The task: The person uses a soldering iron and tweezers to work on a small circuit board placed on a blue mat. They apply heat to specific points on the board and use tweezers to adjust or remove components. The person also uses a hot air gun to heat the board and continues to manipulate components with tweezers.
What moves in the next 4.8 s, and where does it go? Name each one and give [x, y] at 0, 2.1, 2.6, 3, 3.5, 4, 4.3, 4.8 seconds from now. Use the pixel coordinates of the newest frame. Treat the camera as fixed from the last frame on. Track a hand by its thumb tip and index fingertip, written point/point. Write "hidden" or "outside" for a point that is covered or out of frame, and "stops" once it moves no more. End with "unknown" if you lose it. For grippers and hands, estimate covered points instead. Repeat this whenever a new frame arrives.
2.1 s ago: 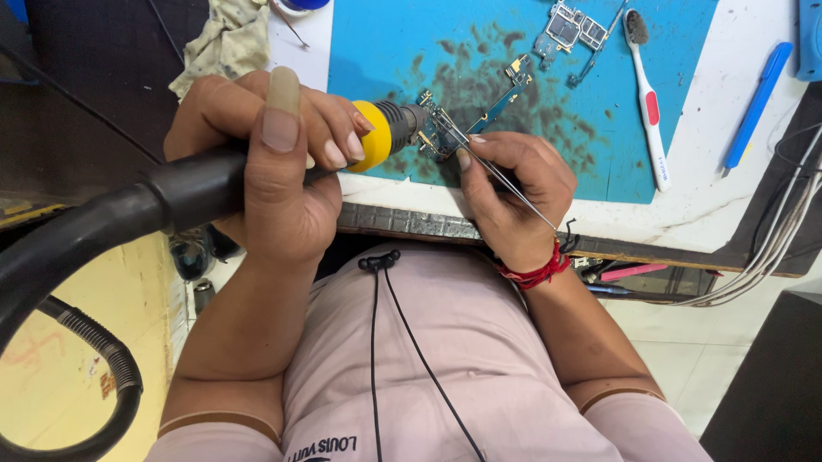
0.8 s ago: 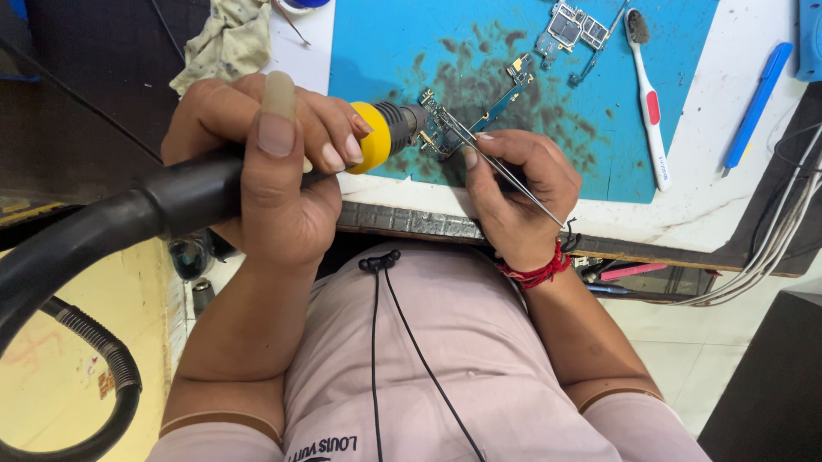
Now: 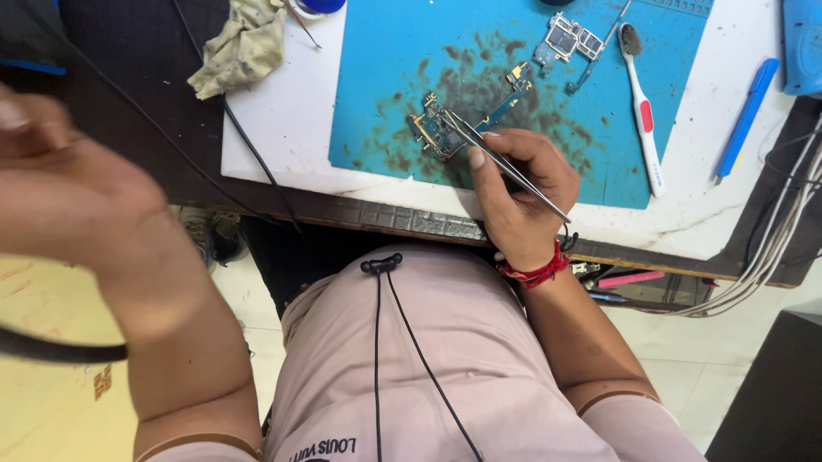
metal tweezers: [506, 167] [512, 136] [521, 137] [522, 138] [528, 169] [508, 173] stops
blue circuit board with gold edging: [439, 130] [436, 122] [441, 114] [439, 117] [433, 109] stops
right hand: [480, 152]/[492, 142] [480, 151]/[485, 129] [480, 149]/[494, 127] [482, 147]/[496, 127] [495, 143]/[508, 112] [474, 151]/[482, 140] stops

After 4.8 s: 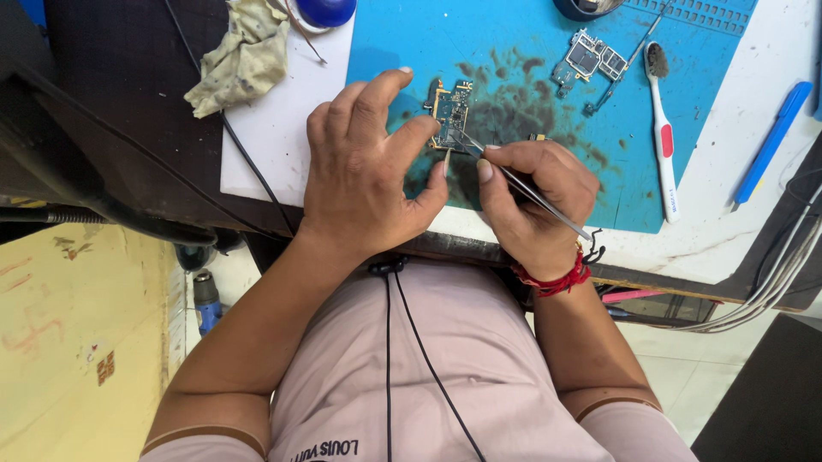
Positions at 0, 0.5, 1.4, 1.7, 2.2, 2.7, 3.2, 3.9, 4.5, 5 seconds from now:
metal tweezers: [527, 187] [525, 187] [579, 164] [558, 170] [520, 201] [531, 186] [527, 183] [517, 185] stops
left hand: [440, 170]/[429, 129] [440, 170]/[431, 130] [444, 166]/[445, 90] [458, 162]/[447, 69] [451, 160]/[442, 90] [451, 157]/[424, 86] [445, 161]/[419, 82] stops
right hand: [487, 161]/[495, 154] [486, 163]/[494, 156] [554, 146]/[559, 128] [534, 151]/[541, 134] [498, 189]/[513, 168] [505, 175]/[519, 152] [496, 170]/[514, 151] [487, 171]/[502, 158] stops

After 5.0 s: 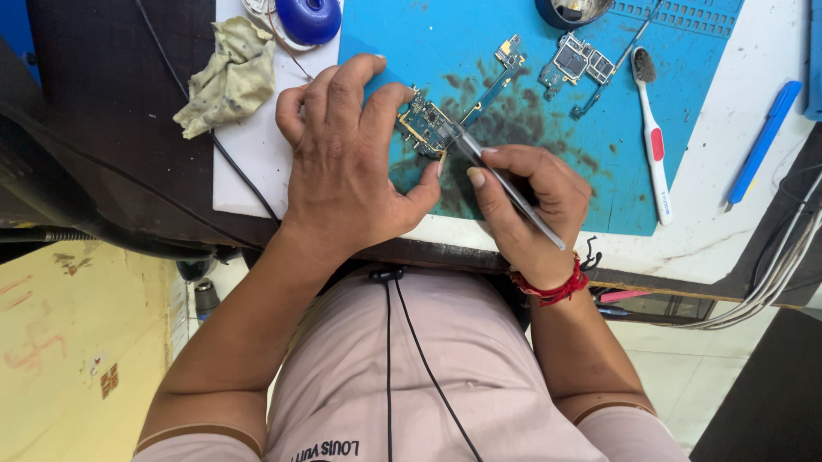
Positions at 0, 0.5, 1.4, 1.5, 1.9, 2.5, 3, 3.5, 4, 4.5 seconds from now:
metal tweezers: [506, 186] [507, 181] [510, 185] [511, 189] [512, 187] [683, 48] [649, 52] [647, 49] [651, 48] [537, 180]
right hand: [478, 171]/[491, 157] [479, 169]/[493, 156] [483, 169]/[494, 158] [481, 173]/[493, 162] [488, 173]/[497, 163] [653, 34]/[666, 8] [618, 24]/[637, 1] [614, 27]/[634, 4] [618, 25]/outside [522, 177]/[524, 159]

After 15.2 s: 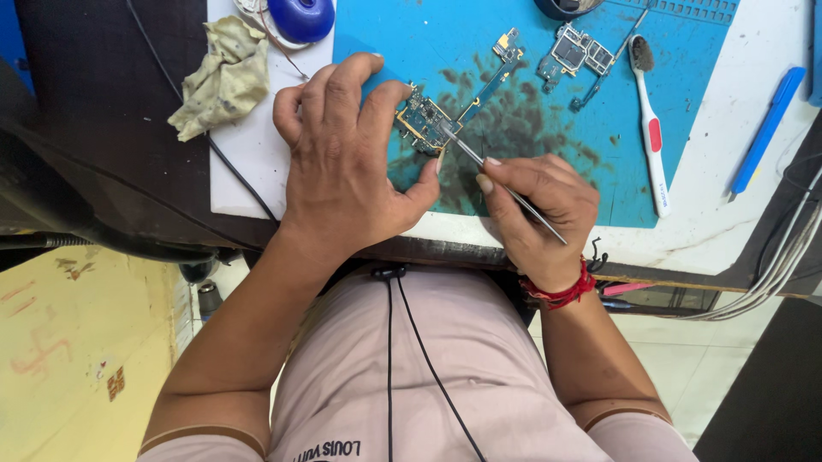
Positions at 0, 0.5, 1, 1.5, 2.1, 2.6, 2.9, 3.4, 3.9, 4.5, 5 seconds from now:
metal tweezers: [505, 185] [509, 188] [506, 187] [505, 184] [510, 188] [526, 184] [511, 189] [508, 184] stops
blue circuit board with gold edging: [425, 121] [425, 121] [424, 120] [425, 121] [423, 121] [431, 123] [444, 106] stops
left hand: [431, 166]/[399, 92] [432, 166]/[398, 94] [431, 166]/[399, 92] [431, 165]/[400, 91] [431, 166]/[399, 92] [420, 169]/[421, 95] [409, 146]/[421, 99] [410, 147]/[406, 120] stops
right hand: [488, 182]/[494, 167] [491, 180]/[495, 167] [491, 182]/[494, 167] [491, 182]/[495, 167] [494, 181]/[499, 170] [509, 178]/[525, 167] [493, 182]/[505, 172] [488, 177]/[498, 168] [493, 176]/[502, 167] [489, 176]/[497, 167] [486, 176]/[496, 163]

